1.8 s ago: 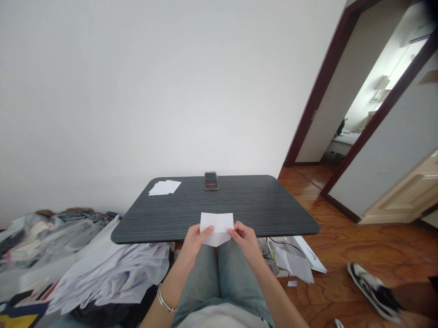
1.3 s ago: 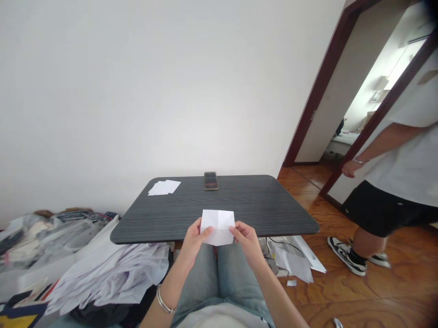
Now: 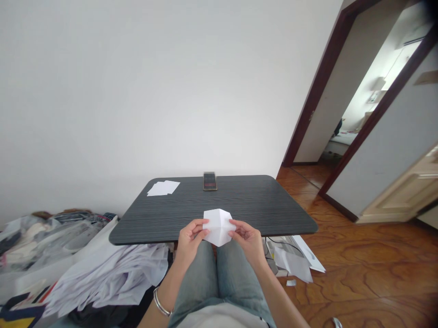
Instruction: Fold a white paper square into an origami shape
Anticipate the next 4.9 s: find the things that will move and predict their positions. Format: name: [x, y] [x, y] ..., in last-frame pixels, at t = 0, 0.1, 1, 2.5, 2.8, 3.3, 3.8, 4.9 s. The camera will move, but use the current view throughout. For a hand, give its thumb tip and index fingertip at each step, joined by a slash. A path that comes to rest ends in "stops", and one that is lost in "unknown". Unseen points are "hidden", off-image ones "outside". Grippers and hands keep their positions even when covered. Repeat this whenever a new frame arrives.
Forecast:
left hand: [209, 230]/[209, 222] [209, 230]/[209, 221] [212, 231]/[214, 229] [219, 232]/[216, 231] [218, 232]/[214, 226] [219, 238]/[211, 227] [216, 236]/[210, 232] [219, 235]/[213, 227]
right hand: [229, 233]/[229, 222] [228, 233]/[227, 221] [225, 233]/[224, 231] [222, 236]/[224, 240] [222, 234]/[224, 237] [223, 233]/[226, 235] [224, 233]/[228, 234] [224, 234]/[224, 231]

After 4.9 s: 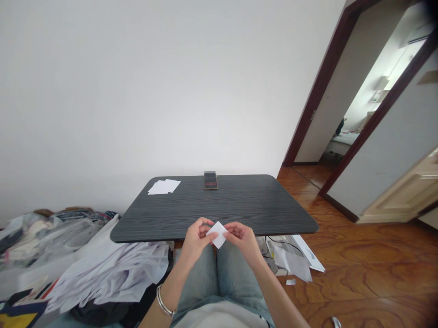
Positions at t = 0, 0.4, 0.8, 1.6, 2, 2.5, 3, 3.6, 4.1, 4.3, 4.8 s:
left hand: [220, 234]/[213, 226] [219, 232]/[217, 231] [223, 235]/[220, 236] [228, 244]/[224, 240] [224, 235]/[223, 243] [219, 229]/[220, 241] [217, 227]/[218, 232] stops
right hand: [224, 233]/[224, 230] [224, 232]/[226, 237] [223, 231]/[225, 236] [226, 222]/[229, 229] [226, 222]/[227, 229] [223, 228]/[227, 235] [224, 228]/[226, 237] [222, 231]/[224, 240] [226, 228]/[229, 237] [225, 229]/[227, 237] [221, 232]/[225, 240]

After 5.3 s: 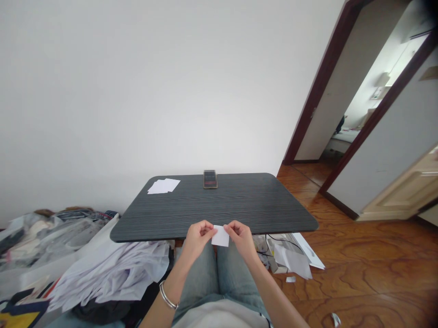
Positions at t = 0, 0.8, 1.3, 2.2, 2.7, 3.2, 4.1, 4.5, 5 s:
white origami paper: [220, 236] [220, 230] [217, 223] [220, 224] [219, 229] [218, 226] [218, 226] [219, 233] [220, 228]
left hand: [218, 229]/[215, 231] [220, 231]/[216, 219] [215, 226]/[212, 215] [215, 228]/[214, 222] [216, 230]/[218, 229] [217, 228]/[217, 229] [217, 226]/[215, 217] [217, 229]/[219, 226] [219, 229]/[218, 217]
right hand: [224, 226]/[228, 234] [224, 225]/[228, 232] [225, 226]/[225, 219] [228, 227]/[230, 223] [228, 228]/[226, 228] [226, 228]/[227, 229] [227, 228]/[225, 222] [231, 233]/[225, 230] [229, 230]/[225, 232]

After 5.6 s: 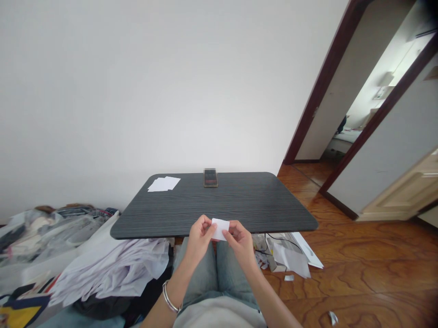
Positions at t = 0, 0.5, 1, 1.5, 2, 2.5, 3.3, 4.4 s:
left hand: [219, 224]/[212, 228] [219, 225]/[217, 221] [218, 225]/[215, 226] [220, 230]/[219, 229] [218, 229]/[220, 231] [221, 237]/[219, 229] [223, 241]/[224, 228] [221, 229]/[220, 225]

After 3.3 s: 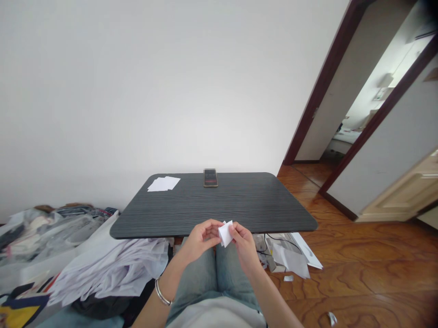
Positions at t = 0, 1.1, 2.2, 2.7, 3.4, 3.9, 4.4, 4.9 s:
white origami paper: [226, 233] [222, 232] [219, 231] [219, 230] [216, 221] [218, 215] [218, 214] [214, 224]
left hand: [222, 241]/[224, 228] [220, 229]/[219, 225] [217, 224]/[215, 223] [217, 224]/[217, 218] [215, 214]/[218, 207] [217, 214]/[216, 209] [217, 214]/[217, 207] [213, 222]/[217, 213]
right hand: [231, 226]/[229, 235] [226, 230]/[228, 237] [221, 231]/[224, 239] [223, 228]/[225, 236] [224, 216]/[224, 223] [226, 214]/[225, 219] [223, 216]/[224, 221] [222, 231]/[218, 222]

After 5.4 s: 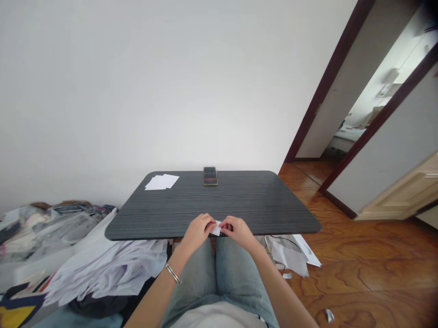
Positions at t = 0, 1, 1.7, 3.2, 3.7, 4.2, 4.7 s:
white origami paper: [216, 229] [214, 227] [215, 228] [219, 219] stops
right hand: [223, 230]/[220, 229] [222, 230]/[221, 230] [220, 227]/[219, 224] [228, 226]/[228, 226] [229, 223]/[233, 224] [234, 221]/[233, 216] [229, 223]/[232, 224]

